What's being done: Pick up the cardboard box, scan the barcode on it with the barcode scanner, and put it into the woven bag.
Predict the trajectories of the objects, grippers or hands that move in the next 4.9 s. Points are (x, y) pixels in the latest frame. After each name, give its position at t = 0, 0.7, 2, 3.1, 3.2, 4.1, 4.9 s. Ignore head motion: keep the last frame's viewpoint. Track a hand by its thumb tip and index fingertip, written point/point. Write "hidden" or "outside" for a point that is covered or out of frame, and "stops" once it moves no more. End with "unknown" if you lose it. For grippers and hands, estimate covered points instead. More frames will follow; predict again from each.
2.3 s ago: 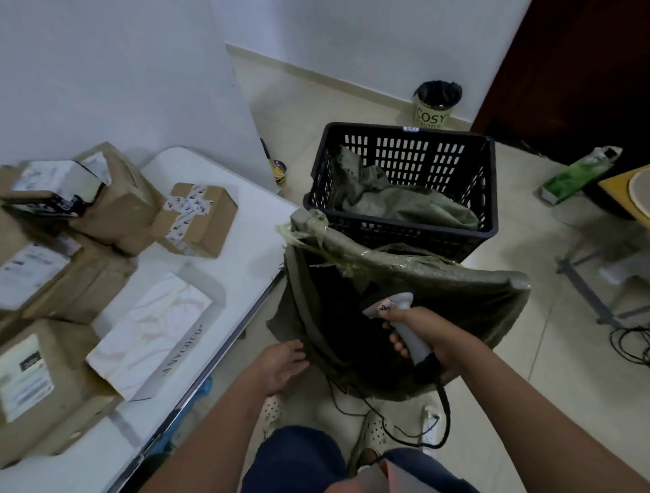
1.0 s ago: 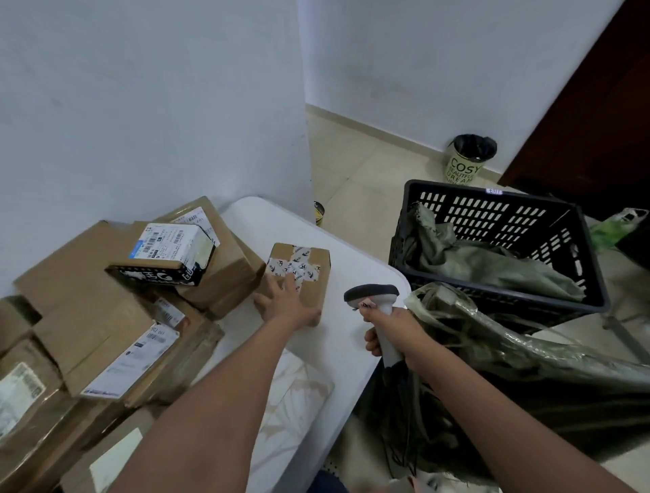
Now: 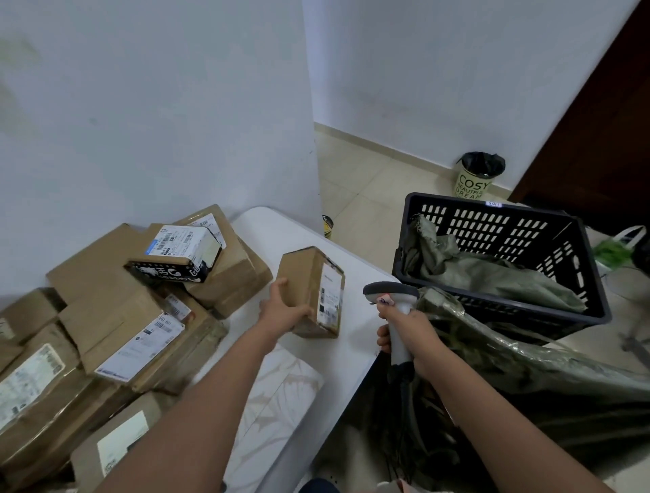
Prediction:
grey barcode scanner: (396, 311) (398, 311) (394, 317) (575, 439) (594, 452) (597, 449) (514, 418)
small cardboard box with patterned tape: (311, 292) (308, 299) (308, 304) (475, 492) outside (398, 404) hidden
left hand: (315, 310)/(289, 280) (296, 330)/(271, 302) (299, 336)/(272, 309) (445, 454)/(430, 456) (453, 457)/(440, 469) (386, 381)/(367, 383) (400, 426)/(396, 428)
right hand: (377, 303)/(379, 320) (375, 306)/(380, 322) (372, 319)/(379, 332) (548, 422)/(554, 445) (566, 429)/(573, 457) (572, 432)/(579, 451) (497, 411)/(501, 425)

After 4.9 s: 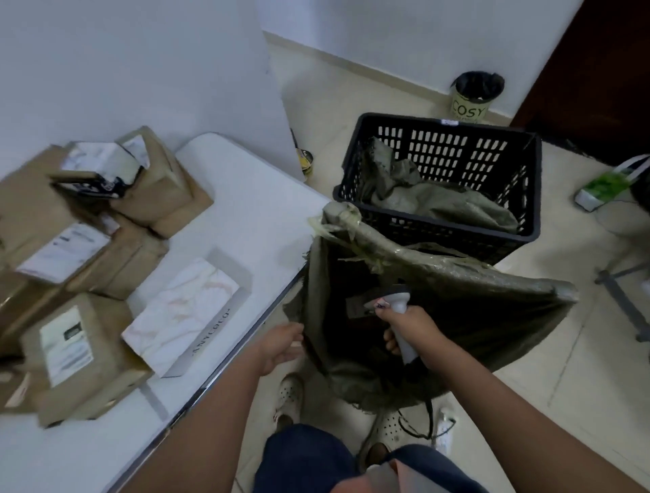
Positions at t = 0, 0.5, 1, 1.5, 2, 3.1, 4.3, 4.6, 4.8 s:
grey barcode scanner: (391, 315) (237, 291) (212, 286) (212, 285) (212, 258) (186, 252) (453, 339) (485, 345) (493, 345)
white marbled ANYCOCO box: (184, 316) (184, 314) (171, 307) (141, 277) (161, 280) (160, 285) (331, 362) (378, 348) (411, 333)
left hand: (304, 325)/(305, 329) (184, 330)/(169, 298) (181, 348)/(173, 291) (155, 311)/(147, 275) (160, 312)/(151, 289) (165, 317)/(156, 298) (318, 337)/(316, 349) (360, 327)/(366, 346) (388, 318)/(395, 335)
right hand: (376, 309)/(380, 321) (216, 292)/(230, 302) (194, 285)/(204, 295) (194, 285)/(203, 294) (193, 254)/(201, 268) (165, 247)/(178, 265) (439, 316)/(437, 340) (470, 322)/(468, 343) (477, 324)/(473, 344)

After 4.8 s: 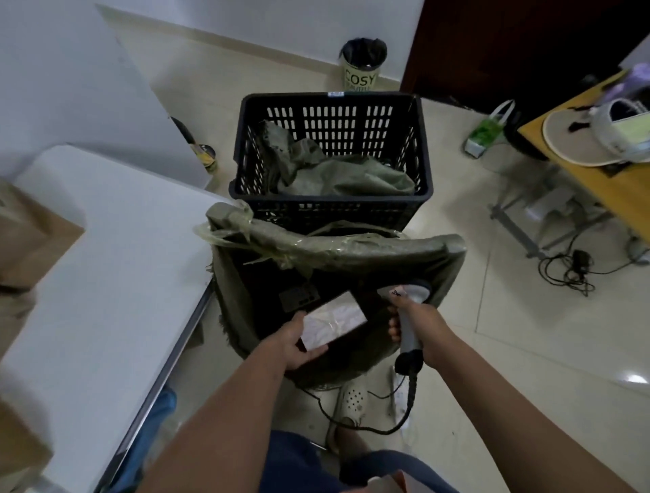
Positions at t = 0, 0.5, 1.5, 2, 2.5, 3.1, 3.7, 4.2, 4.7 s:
grey barcode scanner: (406, 310) (402, 309) outside outside outside outside outside outside outside
white marbled ANYCOCO box: (332, 320) (347, 314) stops
left hand: (311, 309)/(322, 323) (315, 320)/(318, 329) outside outside outside outside outside outside outside
right hand: (389, 294)/(389, 314) (384, 292)/(383, 313) outside outside outside outside outside outside outside

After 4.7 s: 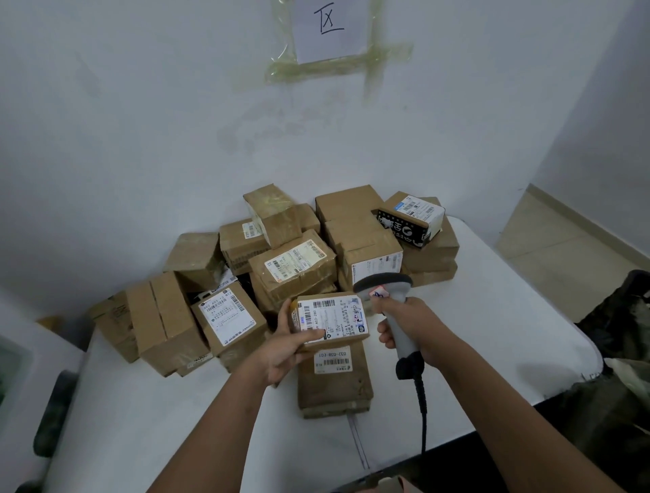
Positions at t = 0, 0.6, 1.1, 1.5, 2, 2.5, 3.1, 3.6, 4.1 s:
grey barcode scanner: (391, 304) (386, 296) (387, 293) (389, 293) (480, 321) outside outside outside outside
small cardboard box with yellow tape: (329, 320) (338, 312) (338, 312) (338, 312) (401, 345) (638, 492) outside (627, 491) (567, 443)
left hand: (324, 341)/(294, 302) (335, 332)/(300, 295) (336, 332)/(301, 294) (335, 331)/(301, 293) (376, 329)/(373, 320) (608, 459)/(587, 459) outside (601, 478)/outside (563, 447)/(553, 448)
right hand: (372, 298)/(375, 318) (367, 291)/(371, 310) (367, 291)/(368, 311) (371, 290)/(371, 310) (460, 313)/(458, 329) outside outside outside outside

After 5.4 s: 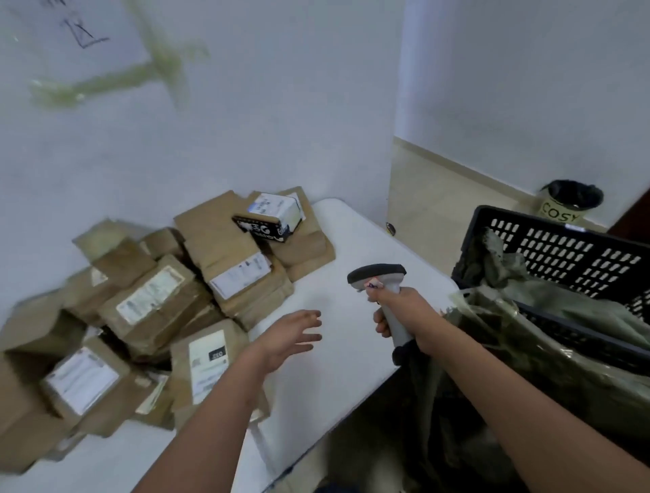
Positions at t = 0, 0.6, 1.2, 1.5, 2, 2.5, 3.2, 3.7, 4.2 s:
grey barcode scanner: (384, 293) (319, 228) (336, 236) (352, 247) (395, 300) (393, 313) (381, 320) (390, 318) (448, 312)
small box with black printed side: (269, 215) (273, 217) (278, 219) (298, 224) (344, 342) stops
left hand: (317, 315)/(321, 315) (263, 235)/(254, 219) (284, 222)/(264, 204) (295, 234)/(286, 202) (344, 361)/(341, 320) (357, 360)/(328, 352) (354, 360)/(340, 361) (352, 360)/(317, 336) (376, 352)/(372, 333)
right hand: (368, 289)/(371, 302) (301, 222)/(308, 238) (320, 229)/(325, 243) (335, 241)/(340, 254) (377, 296)/(382, 312) (375, 310)/(384, 325) (361, 321)/(375, 336) (372, 318)/(382, 332) (427, 311)/(434, 326)

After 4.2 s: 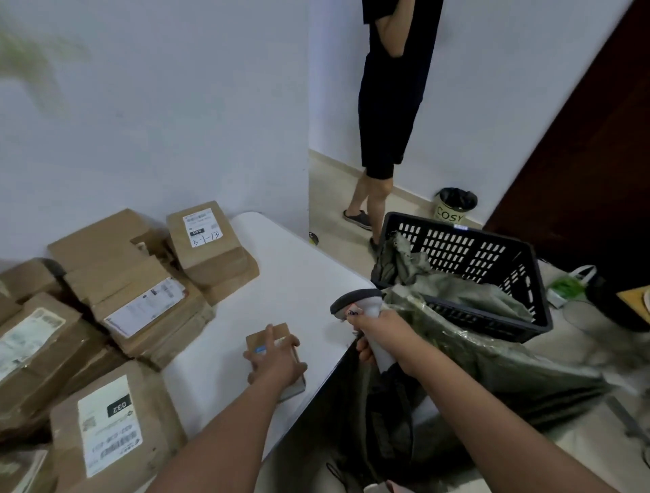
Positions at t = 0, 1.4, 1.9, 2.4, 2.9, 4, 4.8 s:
grey barcode scanner: (367, 315) (549, 422) (425, 363) (211, 342) (170, 370) (219, 386) (301, 338)
large cardboard box with 032 label: (114, 427) (114, 427) (114, 427) (114, 427) (124, 437) (174, 407) (229, 358)
left hand: (306, 364)/(301, 346) (420, 385)/(415, 388) (337, 382)/(339, 388) (137, 393)/(145, 381) (107, 436)/(53, 423) (123, 434)/(126, 433) (215, 388)/(191, 376)
right hand: (348, 317)/(356, 330) (532, 405)/(532, 425) (408, 356)/(411, 376) (188, 343)/(200, 357) (145, 374)/(164, 388) (197, 387)/(209, 402) (280, 340)/(289, 357)

